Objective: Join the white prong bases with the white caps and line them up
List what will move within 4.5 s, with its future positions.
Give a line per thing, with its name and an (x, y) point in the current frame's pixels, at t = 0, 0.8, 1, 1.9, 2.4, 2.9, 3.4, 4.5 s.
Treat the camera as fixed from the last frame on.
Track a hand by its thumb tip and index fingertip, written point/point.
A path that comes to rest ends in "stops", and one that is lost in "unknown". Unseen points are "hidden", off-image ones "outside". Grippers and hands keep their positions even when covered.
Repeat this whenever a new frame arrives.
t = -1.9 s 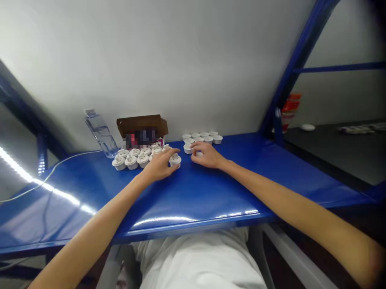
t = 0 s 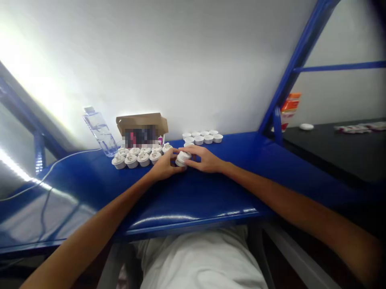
white prong base: (180, 162) (176, 153) (175, 153) (177, 153) (176, 154) (177, 153) (177, 153) (178, 157)
left hand: (186, 169)/(183, 155) (184, 159)/(179, 152) (182, 155)/(179, 156) (184, 156)/(181, 152) (180, 154)/(181, 153) (182, 157)/(180, 150) (182, 157)/(180, 151) (181, 151)/(179, 155)
right hand: (186, 163)/(179, 151) (189, 162)/(184, 149) (188, 161)/(182, 149) (186, 154)/(186, 157) (186, 162)/(183, 149) (186, 161)/(186, 148) (188, 152)/(187, 144) (185, 160)/(184, 148)

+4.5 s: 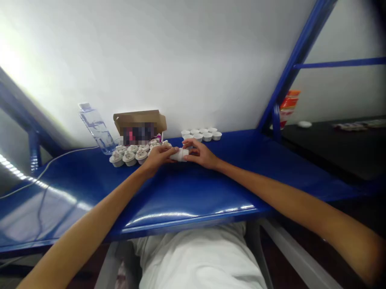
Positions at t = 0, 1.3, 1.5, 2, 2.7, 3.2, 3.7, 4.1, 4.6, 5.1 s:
white prong base: (176, 155) (182, 159) (181, 156) (176, 148) (169, 138) stops
white cap: (185, 155) (183, 151) (181, 149) (176, 140) (169, 132) stops
white prong base: hidden (166, 148) (166, 148) (166, 148) (166, 148) (166, 148) (166, 148) (166, 148) (166, 148) (180, 154)
white cap: (187, 145) (187, 145) (187, 145) (187, 145) (187, 145) (187, 145) (187, 145) (181, 151) (165, 137) (183, 148)
left hand: (180, 149)/(178, 152) (179, 160)/(177, 160) (180, 163)/(179, 164) (182, 168)/(182, 167) (182, 169)/(181, 167) (182, 169)/(182, 168) (182, 171)/(183, 169) (182, 170)/(183, 169) (183, 170)/(183, 170) (182, 169)/(179, 171)
right hand: (184, 158)/(183, 146) (183, 156)/(180, 150) (184, 156)/(179, 148) (184, 146)/(175, 139) (175, 138)/(169, 131) (171, 140)/(167, 134) (179, 143)/(175, 138) (183, 156)/(176, 149) (162, 140)/(164, 140) (183, 156)/(187, 154)

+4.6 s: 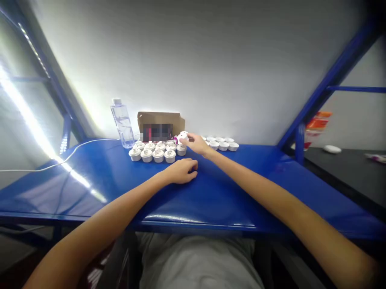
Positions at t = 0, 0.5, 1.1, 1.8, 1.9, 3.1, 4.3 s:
white prong base: (182, 149) (195, 157) (195, 163) (196, 157) (196, 157) (196, 155) (197, 163)
white cap: (183, 138) (199, 152) (205, 161) (207, 157) stops
left hand: (196, 173)/(196, 173) (195, 172)/(192, 173) (202, 172)/(196, 159) (203, 164)/(201, 160) (203, 165)/(200, 159) (202, 160)/(199, 158) (203, 170)/(200, 167)
right hand: (179, 141)/(181, 141) (198, 159)/(202, 158) (205, 169)/(201, 161) (206, 169)/(202, 153) (205, 169)/(202, 156) (205, 157)/(203, 150) (203, 162)/(201, 153)

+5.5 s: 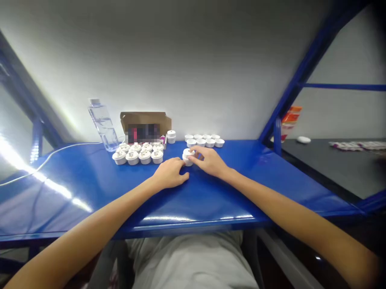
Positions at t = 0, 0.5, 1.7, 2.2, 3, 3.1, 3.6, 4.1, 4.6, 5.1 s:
white prong base: (188, 161) (182, 157) (181, 140) stops
white cap: (188, 153) (183, 150) (181, 133) stops
white prong base: (157, 157) (157, 157) (157, 157) (157, 157) (178, 164) (179, 164) (180, 163) (181, 166) (176, 160) (177, 154)
white cap: (192, 143) (192, 143) (192, 143) (187, 162) (190, 158) (191, 156) (189, 154) (183, 158) (186, 158) (187, 155)
left hand: (188, 174)/(186, 169) (189, 175)/(185, 173) (189, 176)/(184, 173) (186, 174)/(184, 171) (181, 168)/(184, 157) (182, 169)/(185, 157) (183, 169)/(184, 157) (182, 169)/(181, 154) (182, 168)/(181, 158) (183, 155)/(181, 157)
right hand: (190, 159)/(188, 152) (189, 158)/(183, 146) (190, 138)/(186, 129) (190, 166)/(193, 165) (193, 166)/(189, 153) (194, 165)/(190, 152) (190, 162)/(186, 152) (184, 165)/(179, 155) (189, 165)/(182, 153) (190, 161)/(186, 150)

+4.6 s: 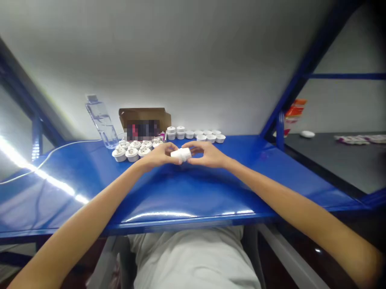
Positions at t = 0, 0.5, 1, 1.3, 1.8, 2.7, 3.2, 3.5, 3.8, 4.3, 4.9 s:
white prong base: (176, 157) (176, 151) (177, 151) (179, 152) (179, 151) (184, 160) (175, 146) (169, 142) stops
white cap: (185, 154) (186, 151) (187, 151) (188, 152) (187, 150) (191, 155) (176, 140) (170, 135) stops
white prong base: (157, 143) (157, 143) (157, 143) (157, 143) (157, 143) (157, 143) (157, 143) (157, 143) (157, 143) (168, 149) (182, 157)
white cap: (190, 134) (190, 134) (190, 134) (190, 134) (190, 134) (190, 134) hidden hidden hidden (188, 151) (188, 146)
left hand: (182, 164)/(181, 154) (182, 152)/(181, 154) (182, 152)/(182, 152) (184, 161)/(182, 148) (185, 158)/(180, 150) (193, 165)/(184, 160) (185, 166)/(181, 166) (185, 168)/(182, 167) (184, 167)/(181, 166) (163, 152)/(163, 144) (183, 161)/(183, 149)
right hand: (188, 162)/(181, 149) (190, 157)/(185, 147) (189, 159)/(185, 146) (189, 145)/(185, 156) (189, 152)/(188, 142) (192, 145)/(194, 157) (174, 141)/(176, 137) (169, 137)/(171, 133) (181, 139)/(179, 129) (193, 157)/(181, 148) (186, 153)/(186, 143)

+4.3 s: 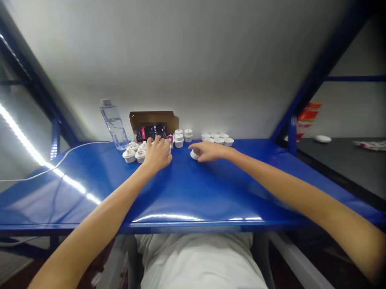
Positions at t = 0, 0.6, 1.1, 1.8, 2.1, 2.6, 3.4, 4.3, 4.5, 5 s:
white prong base: (177, 152) (191, 159) (192, 162) (187, 152) (191, 153) (192, 157) (198, 155) (189, 142) stops
white cap: (195, 153) (197, 148) (194, 155) (196, 153) (199, 155) (200, 156) (199, 148) (189, 137) stops
white cap: (209, 140) (209, 140) (209, 140) (209, 140) (209, 140) (209, 140) (209, 140) hidden hidden (200, 153)
left hand: (171, 154)/(172, 145) (191, 163)/(192, 151) (193, 167)/(189, 153) (192, 149)/(188, 151) (195, 157)/(191, 150) (197, 155)/(190, 154) (195, 169)/(192, 168) (193, 171)/(192, 169) (184, 161)/(182, 158) (159, 157)/(159, 150)
right hand: (200, 160)/(188, 150) (194, 155)/(195, 146) (193, 162)/(191, 155) (196, 160)/(194, 151) (196, 151)/(195, 154) (197, 157)/(197, 148) (197, 153)/(197, 144) (200, 146)/(199, 132) (207, 151)/(205, 134) (200, 160)/(196, 151)

